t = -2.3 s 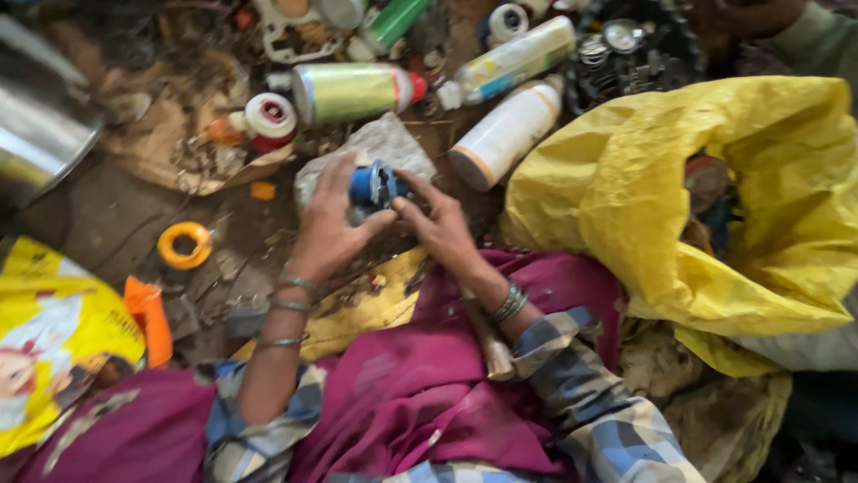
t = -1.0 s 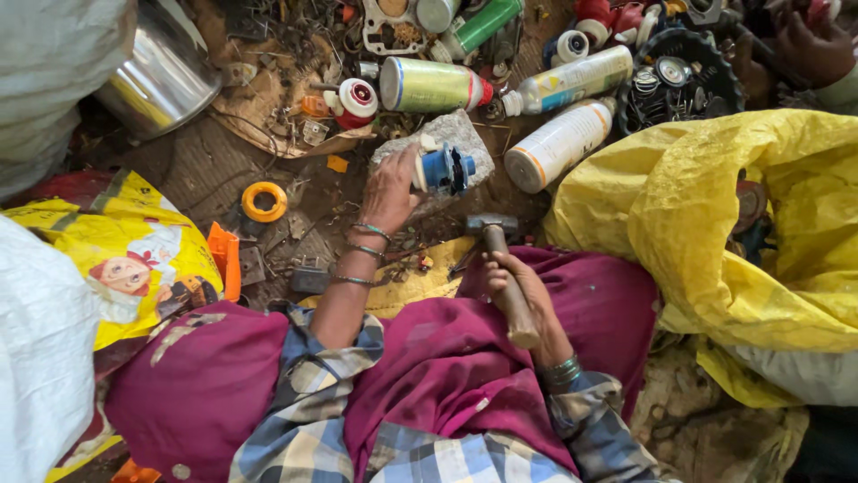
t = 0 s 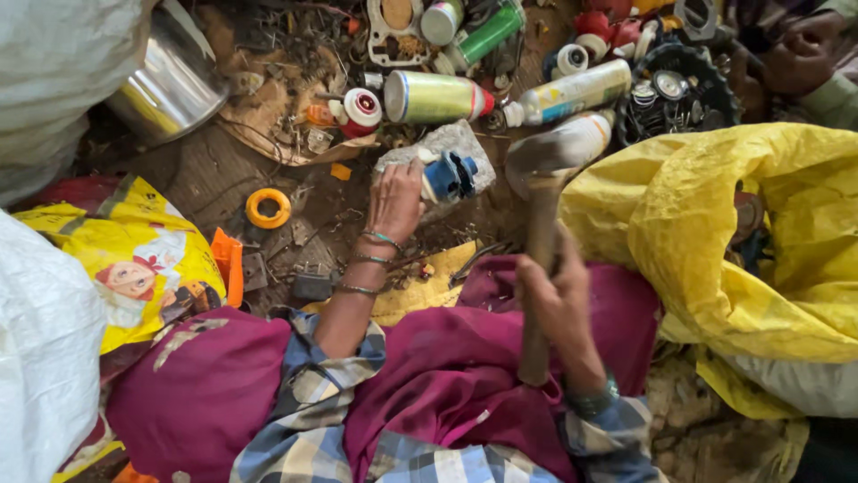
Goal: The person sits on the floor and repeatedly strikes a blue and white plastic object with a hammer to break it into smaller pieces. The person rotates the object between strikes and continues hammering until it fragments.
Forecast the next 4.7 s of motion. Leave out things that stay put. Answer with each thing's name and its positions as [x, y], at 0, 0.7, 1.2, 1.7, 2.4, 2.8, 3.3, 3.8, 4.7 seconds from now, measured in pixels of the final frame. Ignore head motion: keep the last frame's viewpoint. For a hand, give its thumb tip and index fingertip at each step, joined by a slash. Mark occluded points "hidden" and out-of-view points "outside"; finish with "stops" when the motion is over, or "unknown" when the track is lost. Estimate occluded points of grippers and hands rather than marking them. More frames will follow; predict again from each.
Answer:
blue and white plastic part: [448, 176] [448, 176] [438, 177] [445, 171] [444, 173] [442, 173] [432, 179] [433, 171] [423, 177]
wooden-handled hammer: [542, 248] [516, 237] [490, 254] [558, 224] [564, 224] [522, 253] [492, 265] [583, 227] [471, 302]
left hand: [419, 197]/[418, 160] [423, 199]/[419, 164] [422, 196]/[419, 168] [421, 199]/[416, 167] [416, 196]/[414, 158] [406, 186]/[414, 160] [406, 184]/[412, 156] [398, 181]/[405, 154] [391, 189]/[417, 137]
right hand: [524, 258]/[545, 219] [512, 249]/[528, 210] [482, 248]/[501, 209] [531, 248]/[566, 200] [533, 249]/[564, 207] [526, 257]/[531, 227] [487, 247]/[496, 215] [553, 255]/[562, 229] [471, 292]/[494, 288]

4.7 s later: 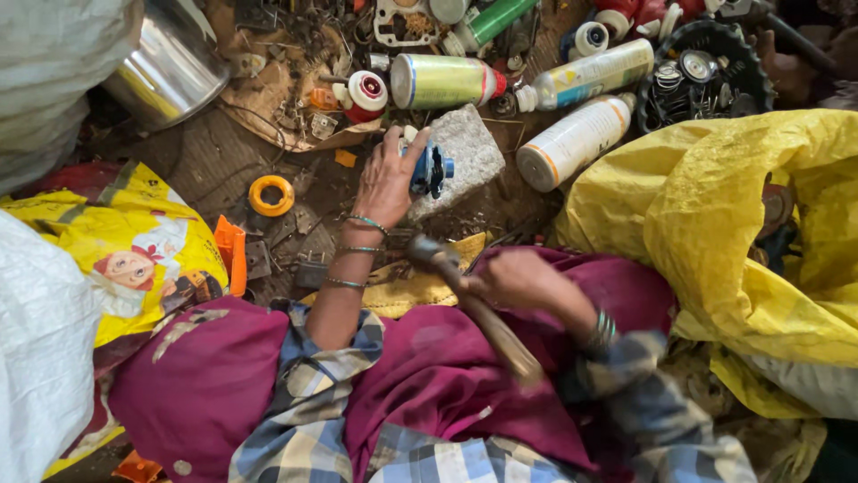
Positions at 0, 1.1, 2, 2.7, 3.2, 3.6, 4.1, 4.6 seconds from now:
thin metal prying tool: hidden [519, 179] [450, 180] [458, 182] [466, 176] [465, 186] [459, 183] [448, 190]
left hand: [395, 180]/[424, 127] [437, 200]/[416, 133] [429, 194]/[393, 134] [394, 184]/[409, 136] [395, 187]/[415, 139] [416, 195]/[398, 141] [422, 193]/[397, 140] [402, 196]/[398, 140]
right hand: [475, 289]/[499, 285] [523, 182]/[534, 185] [447, 189]/[454, 178] [446, 184]/[449, 172] [455, 184]/[453, 172] [466, 197]/[474, 187] [458, 195]/[466, 185] [448, 194]/[454, 185]

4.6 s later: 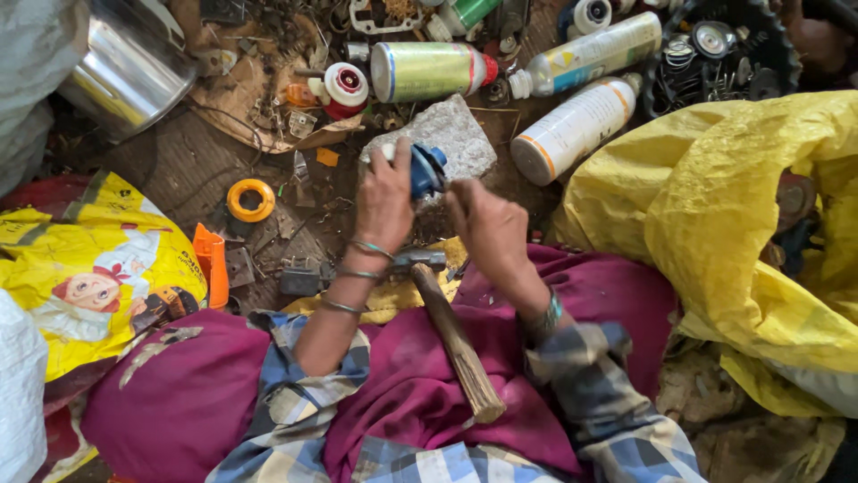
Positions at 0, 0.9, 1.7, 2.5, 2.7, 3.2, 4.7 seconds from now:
blue and white plastic part: [422, 168] [429, 163] [425, 164] [424, 162] [423, 161] [418, 149] [435, 162]
thin metal prying tool: [450, 192] [472, 185] [467, 190] [471, 184] [477, 175] [537, 191] [536, 248]
left hand: [405, 193]/[398, 133] [408, 190]/[410, 131] [423, 191]/[405, 129] [399, 182]/[413, 125] [398, 181]/[410, 123] [403, 178]/[394, 124] [446, 190]/[415, 139]
right hand: [450, 196]/[456, 185] [464, 182]/[484, 192] [469, 198]/[479, 192] [472, 189]/[480, 180] [483, 181]/[492, 171] [525, 193]/[536, 184] [457, 184]/[472, 153]

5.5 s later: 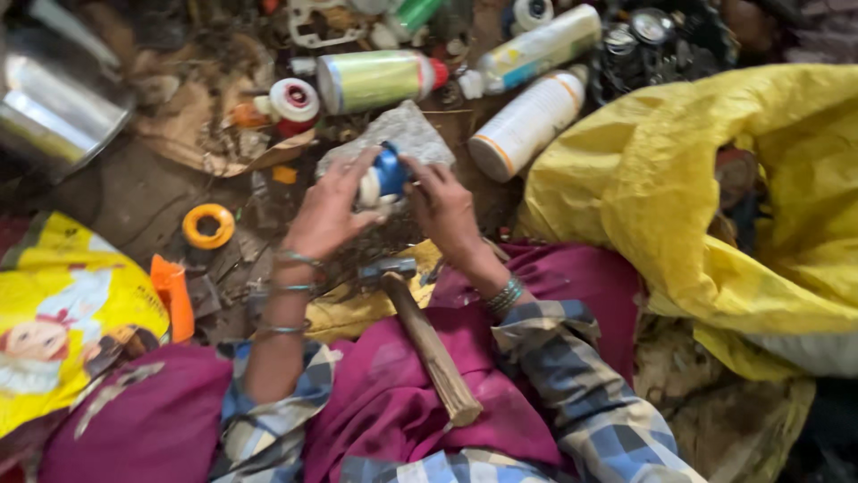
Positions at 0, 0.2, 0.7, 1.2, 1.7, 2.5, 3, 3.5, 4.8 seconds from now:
wooden-handled hammer: [424, 338] [424, 338] [432, 351] [449, 351] [463, 294] [438, 305] [443, 288] [574, 252] [437, 283]
left hand: [382, 215]/[372, 142] [383, 212]/[368, 144] [365, 212]/[350, 178] [362, 210]/[356, 165] [372, 208]/[359, 168] [367, 199]/[360, 163] [366, 199]/[362, 164] [369, 202]/[362, 174] [361, 182]/[358, 171]
right hand: [409, 186]/[403, 154] [417, 184]/[424, 149] [427, 293]/[411, 297] [423, 310]/[422, 308] [448, 269]/[488, 204] [428, 244]/[455, 198] [443, 245]/[466, 195] [516, 238]/[537, 206] [438, 234]/[446, 193]

